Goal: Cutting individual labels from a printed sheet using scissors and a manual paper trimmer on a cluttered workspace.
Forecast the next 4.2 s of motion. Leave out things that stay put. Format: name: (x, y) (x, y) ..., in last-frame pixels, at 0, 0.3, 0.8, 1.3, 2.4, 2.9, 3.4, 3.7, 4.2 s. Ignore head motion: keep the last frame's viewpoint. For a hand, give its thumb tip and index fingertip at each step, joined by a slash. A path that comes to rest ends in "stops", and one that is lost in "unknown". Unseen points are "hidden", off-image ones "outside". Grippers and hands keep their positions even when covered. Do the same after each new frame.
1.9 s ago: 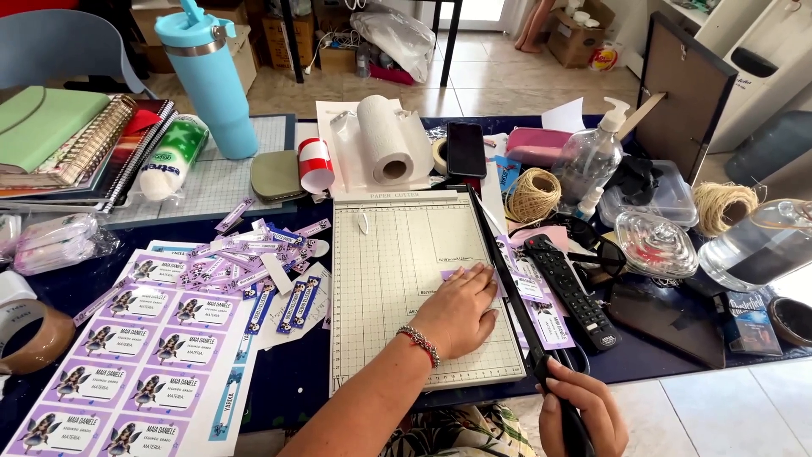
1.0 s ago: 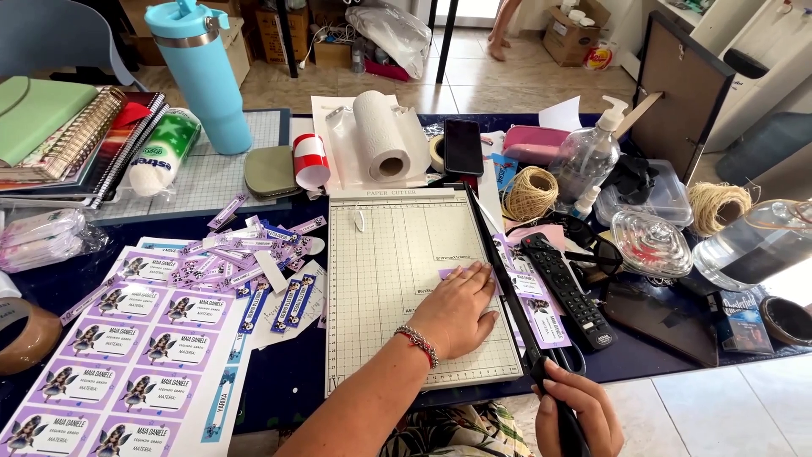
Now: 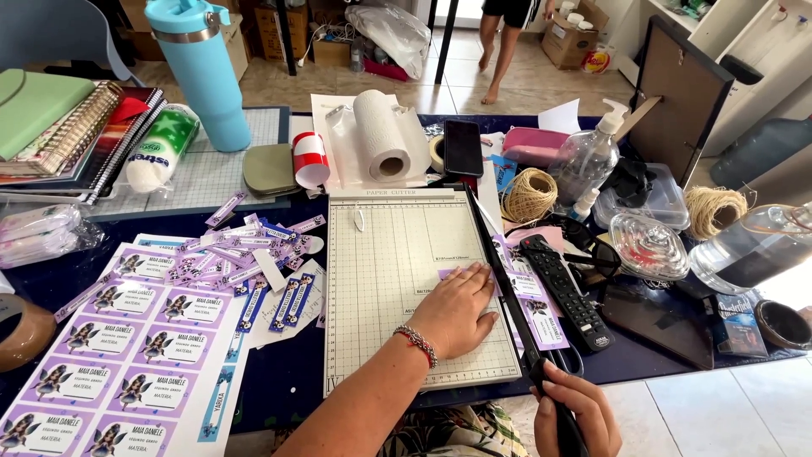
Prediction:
purple name label: (462, 275) (462, 276) (461, 276) (463, 275) (462, 277) (461, 277) (463, 275) (479, 290) (466, 288)
left hand: (498, 316)/(497, 276) (498, 315)/(496, 276) (496, 314)/(494, 277) (495, 315)/(497, 279) (495, 317)/(494, 290) (496, 316)/(495, 288) (495, 316)/(494, 289) (482, 283)/(488, 256) (453, 283)/(447, 255)
right hand: (545, 395)/(545, 388) (544, 396)/(545, 387) (540, 401)/(540, 395) (557, 389)/(555, 384) (545, 394)/(546, 390) (540, 397)/(543, 395) (531, 402)/(538, 402) (555, 340)/(553, 313) (530, 316)/(518, 278)

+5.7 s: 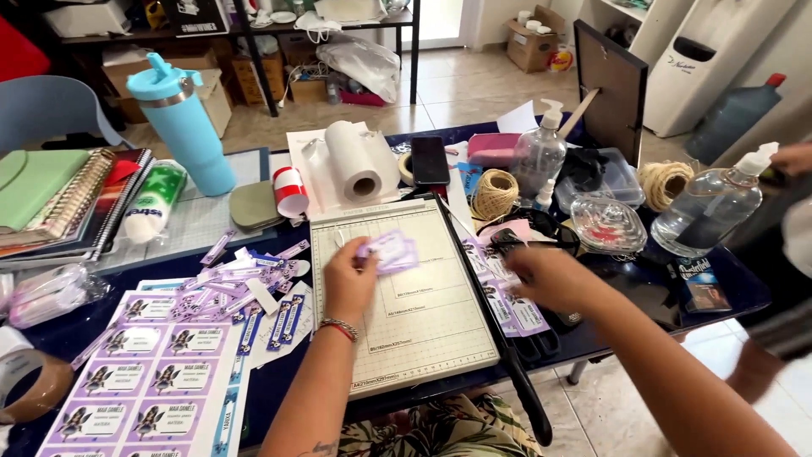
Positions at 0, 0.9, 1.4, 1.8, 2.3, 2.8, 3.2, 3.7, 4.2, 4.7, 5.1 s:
black paper trimmer blade arm: (495, 330) (495, 330) (495, 330) (495, 330) (495, 330) (490, 325) (501, 315) (498, 328) stops
purple name label: (392, 258) (389, 256) (370, 252) stops
purple name label: (383, 249) (380, 250) (358, 248) stops
bunch of purple label strips: (514, 302) (535, 260) (416, 273) (345, 303) (348, 302) (340, 302) (331, 301) stops
purple name label strip: hidden hidden hidden hidden hidden hidden (414, 324) (418, 328) (441, 304) stops
purple name label: hidden hidden hidden hidden hidden hidden (465, 317) (476, 323) (499, 296) stops
left hand: (374, 257)/(366, 238) (391, 273)/(397, 266) (328, 228)/(330, 203) (312, 316)/(319, 291) (324, 319)/(305, 295) (306, 311)/(303, 299) (397, 310)/(402, 302) (454, 360)/(451, 328) (485, 338)/(473, 303) stops
right hand: (513, 292)/(509, 271) (588, 285)/(577, 280) (498, 288)/(466, 273) (434, 289)/(383, 302) (529, 357)/(515, 321) (519, 402)/(511, 357) (536, 354)/(541, 315) (520, 394)/(535, 347) (515, 405)/(521, 351) (526, 404)/(523, 352) (524, 405)/(522, 353)

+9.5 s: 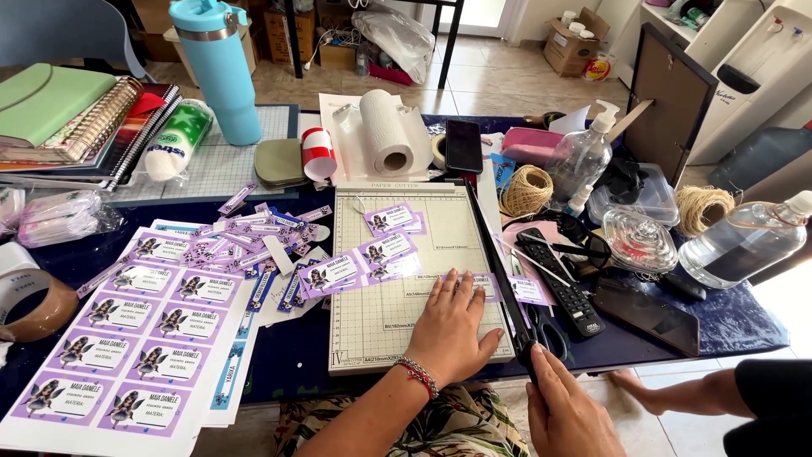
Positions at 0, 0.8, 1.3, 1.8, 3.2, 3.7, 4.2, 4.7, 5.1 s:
purple name label strip: (467, 287) (468, 287) (471, 287) (469, 286) (472, 286) (471, 286) (475, 310) stops
purple name label: (525, 291) (525, 291) (525, 291) (523, 293) (541, 278) (541, 278) (541, 278) (542, 277) hidden
left hand: (504, 331)/(482, 288) (500, 332)/(494, 290) (505, 333)/(500, 292) (504, 332)/(497, 290) (505, 329)/(498, 287) (504, 331)/(496, 288) (510, 351)/(488, 315) (416, 346)/(413, 338) (412, 371)/(414, 362)
right hand: (529, 390)/(534, 346) (530, 388)/(533, 348) (524, 389)/(531, 345) (529, 315)/(509, 293) (533, 385)/(533, 340) (527, 389)/(528, 347) (561, 338)/(551, 305) (556, 291)/(546, 274) (470, 350)/(464, 308)

